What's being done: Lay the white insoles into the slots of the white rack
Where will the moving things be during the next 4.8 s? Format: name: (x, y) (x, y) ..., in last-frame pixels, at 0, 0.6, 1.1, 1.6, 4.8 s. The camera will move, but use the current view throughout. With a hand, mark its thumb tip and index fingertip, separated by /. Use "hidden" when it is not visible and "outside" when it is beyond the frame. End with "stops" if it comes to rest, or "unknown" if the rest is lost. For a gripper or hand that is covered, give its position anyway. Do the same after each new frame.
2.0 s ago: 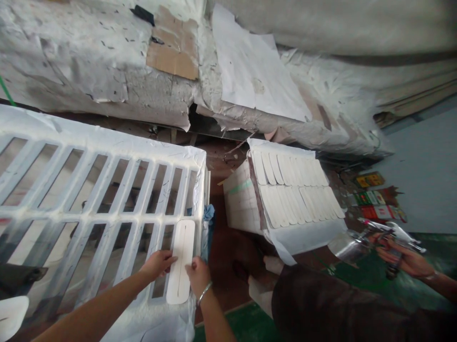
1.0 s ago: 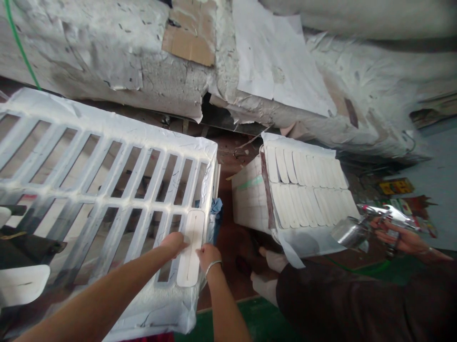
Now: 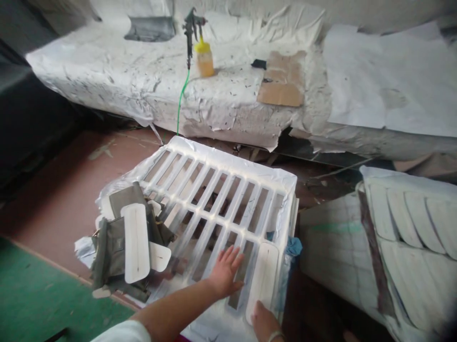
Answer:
white insole: (136, 242) (189, 238) (247, 234) (292, 224) (278, 213)

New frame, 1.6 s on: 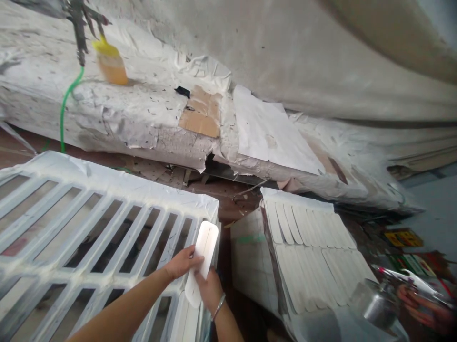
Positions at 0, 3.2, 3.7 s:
white insole: (202, 261) (193, 250) (193, 250)
right hand: (196, 271)/(197, 258) (152, 272)/(159, 250) outside

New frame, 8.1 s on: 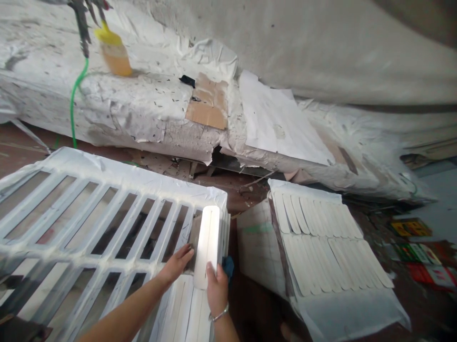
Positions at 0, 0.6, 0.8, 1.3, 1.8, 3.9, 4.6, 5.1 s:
white insole: (207, 247) (202, 238) (195, 242) (195, 239) (193, 234) (188, 240) stops
right hand: (210, 260)/(206, 265) (203, 249)/(200, 248) (196, 255)/(193, 253) (209, 255)/(207, 251) (194, 263)/(196, 244) (178, 225)/(182, 225) (192, 222)/(194, 225) (188, 222)/(192, 210)

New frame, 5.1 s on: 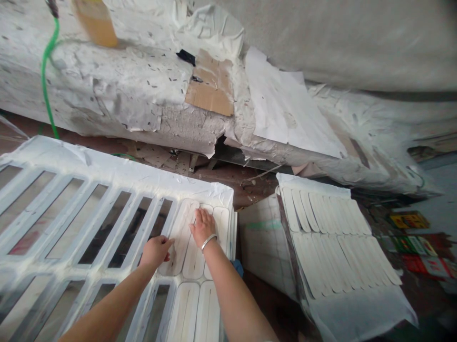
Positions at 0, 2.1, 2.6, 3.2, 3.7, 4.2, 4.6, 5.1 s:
right hand: (190, 225)/(195, 210) (162, 276)/(165, 258) outside outside outside outside outside (170, 313)/(170, 293)

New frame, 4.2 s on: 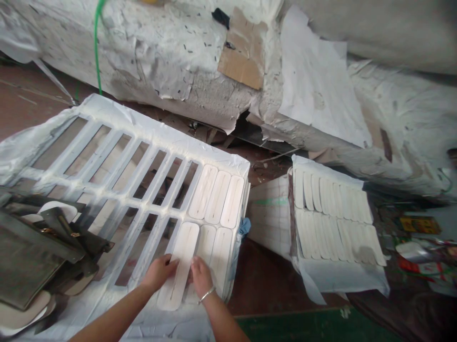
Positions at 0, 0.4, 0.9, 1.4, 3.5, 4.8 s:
white insole: (179, 265) (178, 260) (181, 262) (180, 259) (169, 268) (169, 268)
white insole: hidden hidden hidden hidden (48, 271) (160, 275)
right hand: (193, 260)/(186, 262) (201, 261)/(198, 262) (201, 237)/(200, 226) (195, 226)/(195, 223) (21, 301)/(34, 281) unknown

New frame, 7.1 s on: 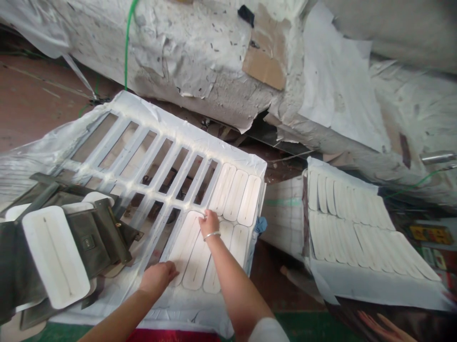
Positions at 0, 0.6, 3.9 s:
white insole: (56, 256) (56, 256) (58, 282)
right hand: (203, 219)/(205, 213) (196, 216)/(196, 212) (65, 280)/(85, 268)

